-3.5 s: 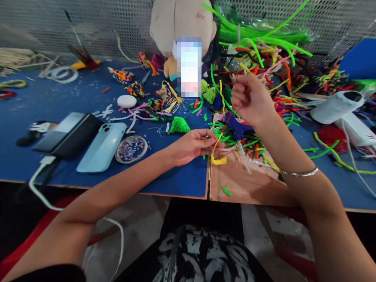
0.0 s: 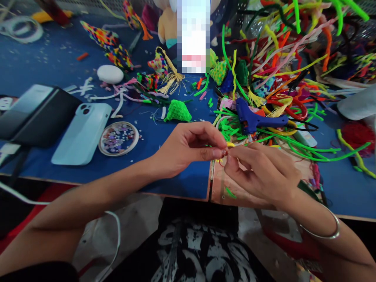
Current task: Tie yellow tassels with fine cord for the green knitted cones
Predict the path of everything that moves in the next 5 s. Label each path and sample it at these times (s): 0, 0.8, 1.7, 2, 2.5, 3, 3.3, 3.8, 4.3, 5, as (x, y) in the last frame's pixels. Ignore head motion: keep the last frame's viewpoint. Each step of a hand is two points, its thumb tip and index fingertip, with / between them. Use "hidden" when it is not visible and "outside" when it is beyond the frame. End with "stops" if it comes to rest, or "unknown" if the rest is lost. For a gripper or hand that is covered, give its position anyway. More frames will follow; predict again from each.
yellow tassel: (227, 149) (226, 150) (223, 152) (223, 152) (223, 152) (218, 157) (217, 157) (218, 154) (218, 153) (219, 156)
left hand: (227, 155)/(224, 146) (229, 153)/(222, 147) (228, 152)/(222, 146) (227, 152)/(222, 146) (227, 152)/(222, 146) (225, 151)/(222, 143) (223, 148)/(221, 142) (221, 144)/(219, 141) (221, 144)/(219, 141) (223, 147)/(227, 142)
right hand: (233, 151)/(226, 150) (231, 151)/(225, 151) (233, 148)/(226, 152) (233, 149)/(227, 154) (232, 148)/(226, 151) (230, 148)/(226, 150) (230, 148)/(226, 149) (223, 146)/(219, 145) (227, 144)/(225, 149) (229, 144)/(226, 148)

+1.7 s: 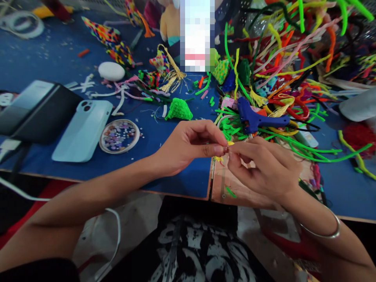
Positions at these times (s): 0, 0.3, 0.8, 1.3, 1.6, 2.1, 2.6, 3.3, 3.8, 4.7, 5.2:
left hand: (230, 150)/(224, 145) (229, 151)/(224, 145) (229, 150)/(224, 145) (227, 149)/(224, 142) (225, 147)/(223, 140) stops
right hand: (235, 147)/(228, 151) (235, 148)/(229, 152) (234, 147)/(228, 150) (232, 147)/(228, 149) (232, 147)/(228, 148) (225, 144)/(221, 144) (229, 143)/(226, 147) (231, 143)/(228, 147) (231, 142)/(229, 147) (231, 145)/(227, 149) (231, 146)/(226, 149)

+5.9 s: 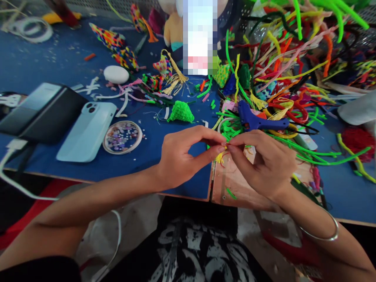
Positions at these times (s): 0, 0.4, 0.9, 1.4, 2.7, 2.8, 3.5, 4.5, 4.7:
right hand: (230, 144)/(229, 148) (232, 146)/(227, 151) (230, 145)/(227, 149) (233, 145)/(229, 152) (233, 148)/(230, 152) (232, 148)/(228, 152) (234, 147)/(227, 154) (232, 149)/(228, 155) (232, 148)/(229, 156)

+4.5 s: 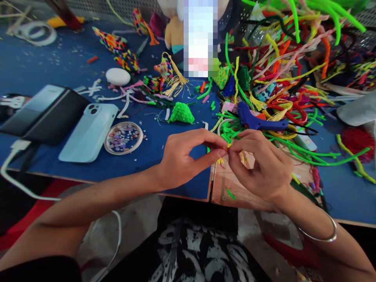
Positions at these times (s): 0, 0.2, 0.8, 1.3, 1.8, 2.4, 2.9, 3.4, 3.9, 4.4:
fine red cord: hidden hidden hidden hidden hidden hidden (221, 143) (227, 159) (225, 159) (224, 160)
left hand: (225, 150)/(226, 149) (226, 150)/(227, 149) (225, 148)/(226, 147) (224, 150)/(228, 150) (223, 149)/(229, 150) (217, 143)/(217, 154) (216, 136)/(216, 144) (194, 92)/(187, 109) (220, 142)/(221, 139) (217, 141)/(210, 144)
right hand: (231, 149)/(227, 156) (231, 149)/(229, 157) (231, 149)/(228, 151) (231, 149)/(225, 156) (226, 149)/(222, 149) (222, 151)/(220, 151) (224, 147)/(224, 144) (231, 136)/(231, 142) (223, 137)/(223, 148) (225, 142)/(219, 143)

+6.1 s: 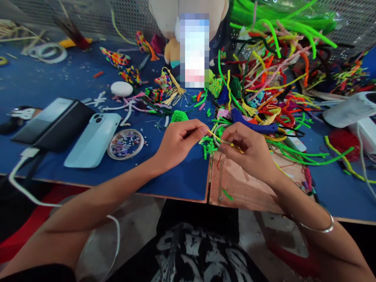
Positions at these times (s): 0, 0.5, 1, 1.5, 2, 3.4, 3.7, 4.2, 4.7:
yellow tassel: (226, 143) (229, 132) (232, 131) (233, 133) (234, 139) (219, 147) (217, 147) hidden hidden
left hand: (208, 129)/(210, 137) (200, 119)/(204, 130) (198, 118)/(202, 128) (196, 116)/(201, 127) (207, 132)/(210, 135) (206, 129)/(225, 129) (206, 134)/(211, 136) (207, 124)/(209, 126) (207, 128)/(205, 128)
right hand: (222, 146)/(223, 142) (231, 137)/(230, 125) (232, 139)/(231, 127) (231, 134)/(227, 132) (230, 139)/(228, 134) (207, 154)/(202, 132) (209, 144)/(214, 145) (223, 134)/(220, 140) (224, 123)/(221, 128)

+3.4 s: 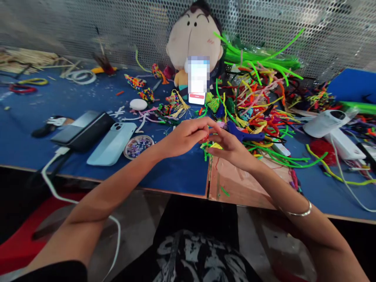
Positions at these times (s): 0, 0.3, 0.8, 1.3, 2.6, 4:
yellow tassel: (216, 146) (214, 146) hidden hidden (229, 142) (232, 153)
green knitted cone: (187, 125) (187, 125) (187, 125) (187, 125) (188, 129) (216, 126)
left hand: (207, 132)/(221, 133) (207, 136)/(210, 139) (207, 130)/(208, 131) (207, 133)/(206, 132) (189, 135)/(191, 119) (212, 123)/(219, 120)
right hand: (207, 151)/(203, 135) (209, 143)/(212, 145) (219, 137)/(217, 142) (219, 129)/(217, 133) (247, 118)/(247, 115) (221, 137)/(223, 119)

